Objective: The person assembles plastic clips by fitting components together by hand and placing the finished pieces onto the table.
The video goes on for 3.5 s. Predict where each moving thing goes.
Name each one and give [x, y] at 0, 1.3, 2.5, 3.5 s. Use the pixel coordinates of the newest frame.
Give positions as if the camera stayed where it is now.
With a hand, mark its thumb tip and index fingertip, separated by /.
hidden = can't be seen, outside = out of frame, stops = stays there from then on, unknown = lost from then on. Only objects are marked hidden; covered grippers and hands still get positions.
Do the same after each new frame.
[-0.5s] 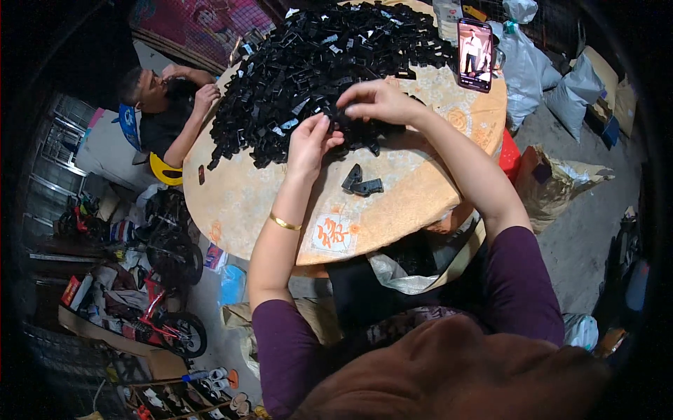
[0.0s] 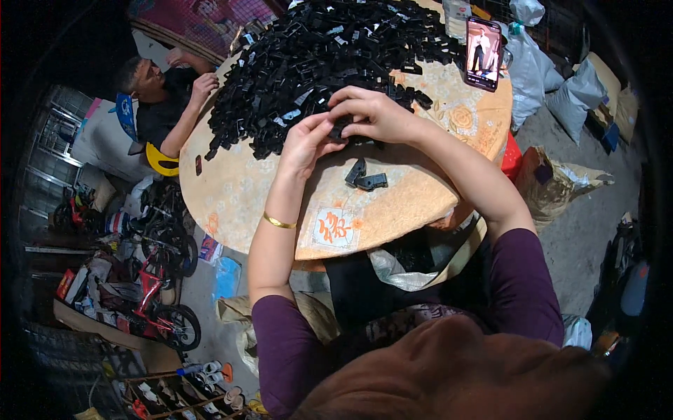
black plastic clip: [339, 127] [337, 131] [373, 155] [389, 179]
left hand: [327, 115]/[336, 113] [327, 115]/[342, 118] [371, 165]/[376, 144] [326, 106]/[333, 98]
right hand: [345, 133]/[334, 118] [347, 130]/[338, 118] [396, 46]/[393, 43] [350, 110]/[338, 85]

